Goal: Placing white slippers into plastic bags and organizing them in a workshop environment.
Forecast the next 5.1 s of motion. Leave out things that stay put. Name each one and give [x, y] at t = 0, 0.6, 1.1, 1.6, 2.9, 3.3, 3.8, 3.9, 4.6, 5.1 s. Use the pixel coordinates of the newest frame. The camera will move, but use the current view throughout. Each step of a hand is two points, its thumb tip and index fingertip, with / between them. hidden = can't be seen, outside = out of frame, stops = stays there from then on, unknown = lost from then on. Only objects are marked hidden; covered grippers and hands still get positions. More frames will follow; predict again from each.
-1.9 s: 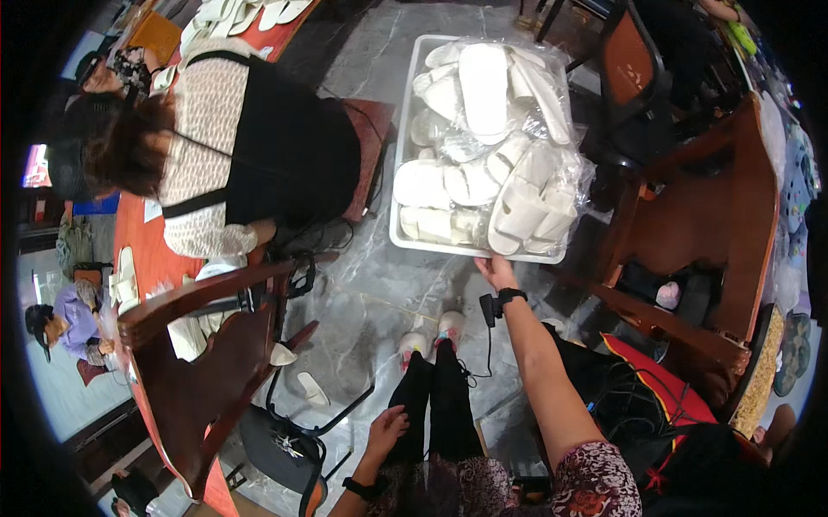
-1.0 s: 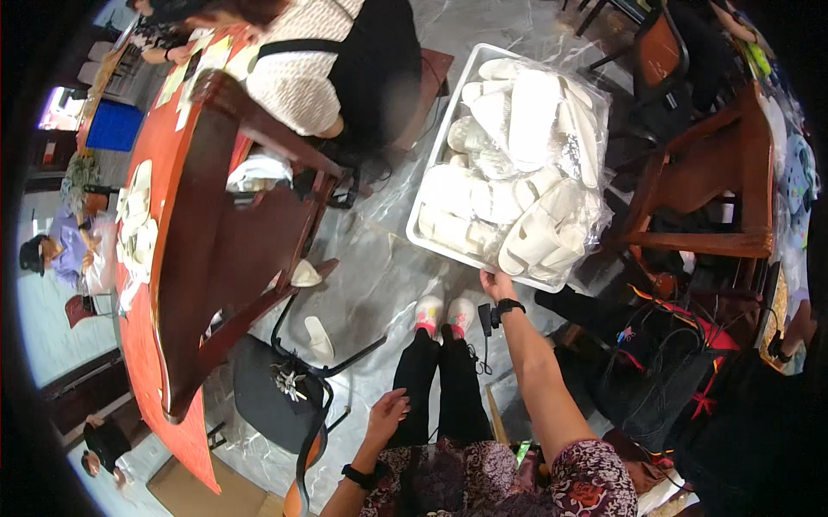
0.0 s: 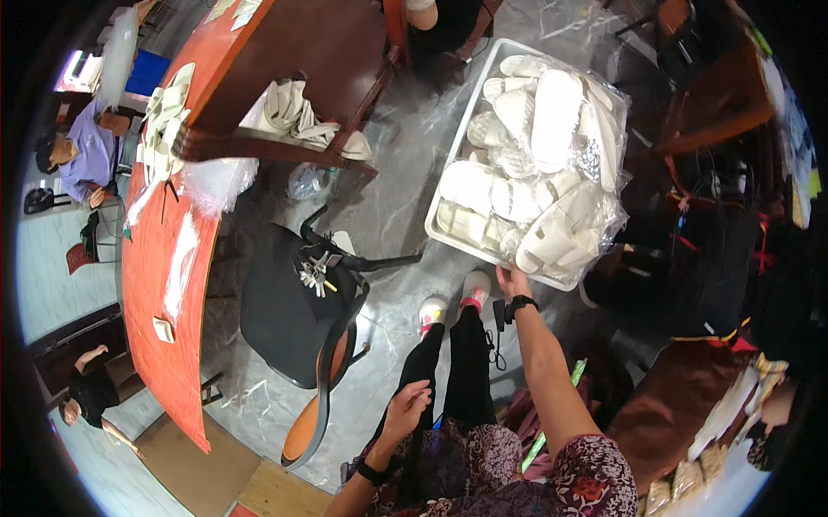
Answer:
white plastic crate of bagged slippers: [528, 165] [523, 236] [502, 284] [481, 321] [458, 395] [413, 407] [402, 416] [409, 419] [394, 421] [396, 430]
left hand: [422, 394]/[425, 382] [394, 451]/[397, 439] [363, 460]/[365, 452] [359, 480]/[361, 471] [329, 490]/[332, 483] [324, 491]/[326, 485] [326, 492]/[327, 485] [326, 489]/[328, 483] [330, 448]/[327, 438] [333, 420]/[330, 412]
right hand: [511, 259]/[508, 257] [498, 323]/[496, 320] [473, 354]/[472, 351] [458, 383]/[457, 378] [414, 422]/[414, 418] [395, 433]/[395, 428] [391, 439]/[390, 436] [393, 442]/[392, 438] [413, 465]/[423, 462] [419, 466]/[425, 464]

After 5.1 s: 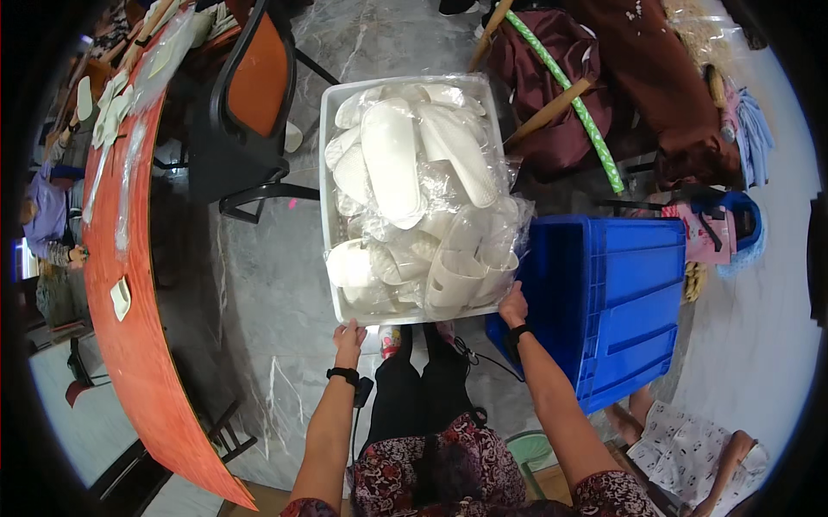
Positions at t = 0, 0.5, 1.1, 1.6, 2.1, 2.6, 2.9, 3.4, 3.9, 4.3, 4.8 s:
white plastic crate of bagged slippers: [417, 200] [416, 228] [455, 231] [418, 254] [399, 295] [414, 295] [409, 294] [373, 311] [306, 317] [280, 326] [269, 330]
left hand: [353, 319]/[347, 321] [356, 341]/[348, 343] [392, 351]/[390, 349] [363, 412]/[363, 405] [361, 422]/[359, 416] [358, 391]/[359, 388] [357, 395]/[357, 390] [334, 412]/[333, 407] [287, 415]/[287, 410] [262, 420]/[264, 416] [285, 459]/[283, 446]
right hand: [509, 296]/[514, 289] [506, 324]/[512, 318] [465, 343]/[468, 333] [420, 353]/[418, 353] [424, 410]/[424, 409] [488, 380]/[486, 373] [481, 378]/[483, 369] [458, 391]/[459, 382] [397, 389]/[399, 381] [359, 404]/[362, 400] [368, 415]/[366, 409]

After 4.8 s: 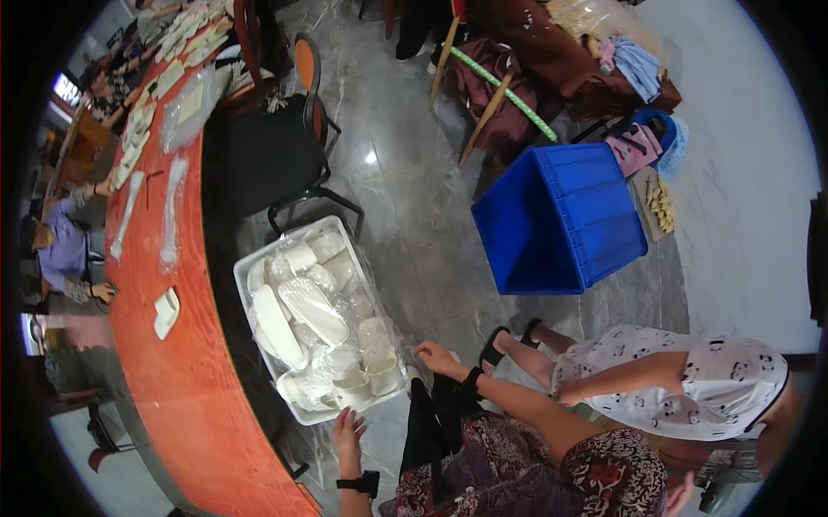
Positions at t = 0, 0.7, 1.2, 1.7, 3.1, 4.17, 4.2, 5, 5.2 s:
large blue plastic bin: [559, 220] [563, 217] [563, 227] [553, 235] [460, 220] [400, 102] [399, 99] [371, 60] [365, 51]
left hand: [352, 416]/[348, 408] [398, 336]/[396, 328] [457, 246]/[454, 244] [519, 233]/[518, 237] [417, 231]/[416, 225] [365, 129]/[360, 137] [364, 124]/[360, 133] [336, 61]/[330, 71] [332, 50]/[325, 61]
right hand: [420, 354]/[417, 352] [545, 225]/[560, 211] [555, 227]/[577, 212] [539, 230]/[557, 216] [489, 256]/[486, 261] [411, 103]/[414, 113] [411, 97]/[413, 107] [375, 46]/[374, 53] [370, 38]/[368, 45]

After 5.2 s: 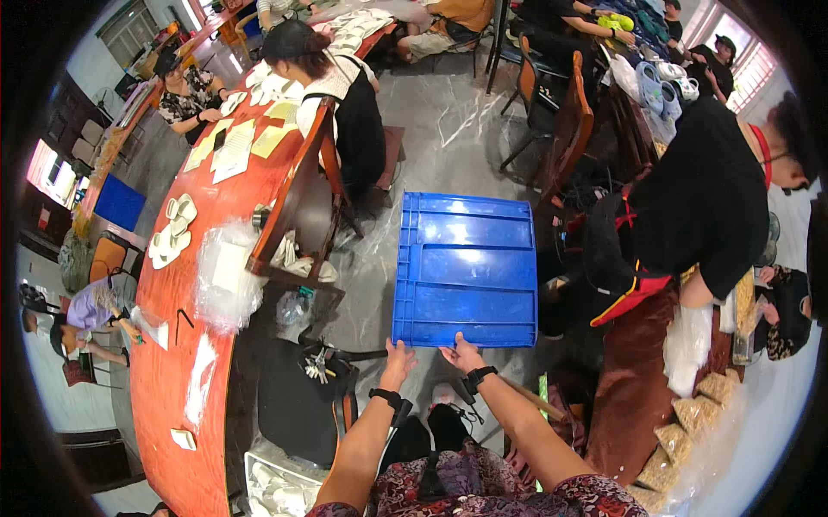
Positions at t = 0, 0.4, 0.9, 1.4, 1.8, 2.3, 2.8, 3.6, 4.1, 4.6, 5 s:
large blue plastic bin: [466, 271] [464, 213] [467, 158] [466, 123] [471, 103] [465, 85] [461, 89] [453, 56] [441, 46] [419, 50] [416, 57]
left hand: [399, 341]/[389, 339] [403, 275]/[394, 275] [413, 208]/[401, 213] [416, 159]/[409, 166] [426, 137]/[419, 145] [427, 110]/[422, 114] [409, 115]/[408, 124] [433, 97]/[437, 97] [423, 74]/[427, 78] [431, 79]/[419, 86] [435, 91]/[421, 95]
right hand: [459, 333]/[452, 339] [458, 274]/[448, 280] [461, 213]/[453, 220] [461, 169]/[455, 177] [469, 150]/[463, 155] [464, 120]/[462, 127] [448, 80]/[450, 87] [454, 63]/[462, 66] [449, 40]/[455, 44] [448, 52]/[459, 62] [442, 84]/[457, 90]

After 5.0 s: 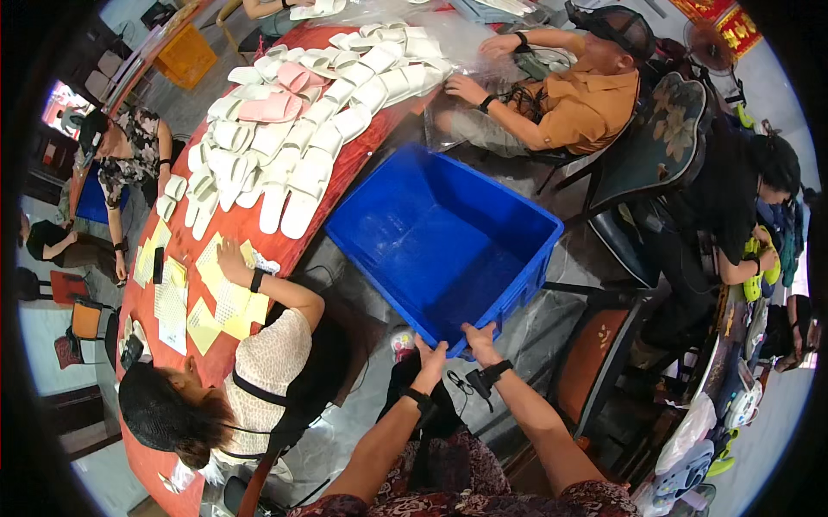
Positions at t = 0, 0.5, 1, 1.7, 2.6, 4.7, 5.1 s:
large blue plastic bin: [444, 248] [441, 233] [464, 213] [434, 255] stops
left hand: [441, 343]/[422, 330] [417, 369]/[417, 362] [411, 378]/[411, 372] [387, 416]/[386, 407] outside outside outside
right hand: [463, 322]/[488, 320] [482, 332]/[482, 320] [486, 303]/[487, 305] [468, 338]/[467, 336] [340, 469]/[339, 464] outside outside

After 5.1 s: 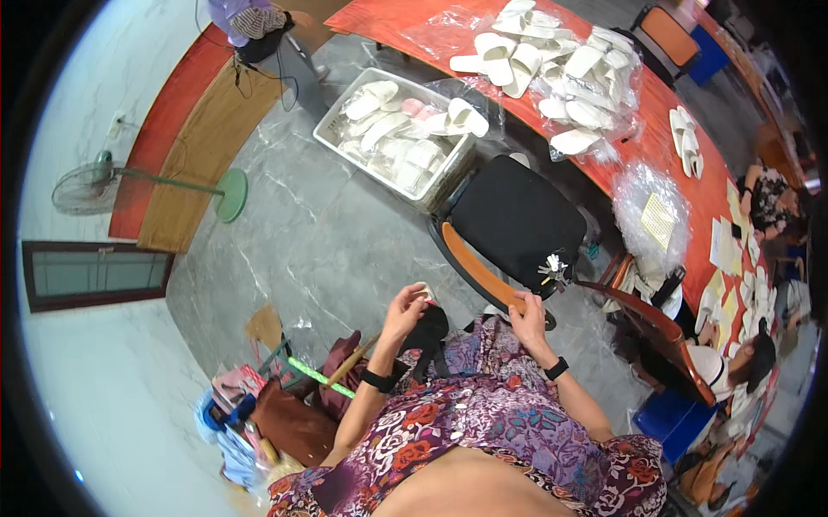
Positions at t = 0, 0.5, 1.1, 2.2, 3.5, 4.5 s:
white plastic crate of bagged slippers: [397, 140] [397, 140] [397, 140] [397, 128] [406, 113] [406, 113]
bagged pair of white slippers: [455, 120] [455, 120] [455, 120] [455, 120] [455, 120] [435, 133]
left hand: [422, 296]/[424, 286] [361, 226]/[366, 218] [351, 156]/[358, 154] [368, 181]/[371, 185] [383, 166]/[386, 164] [419, 131]/[435, 143]
right hand: [512, 308]/[519, 295] [456, 270]/[469, 257] [395, 185]/[411, 184] [425, 194]/[437, 194] [456, 171]/[476, 170] [431, 148]/[441, 150]

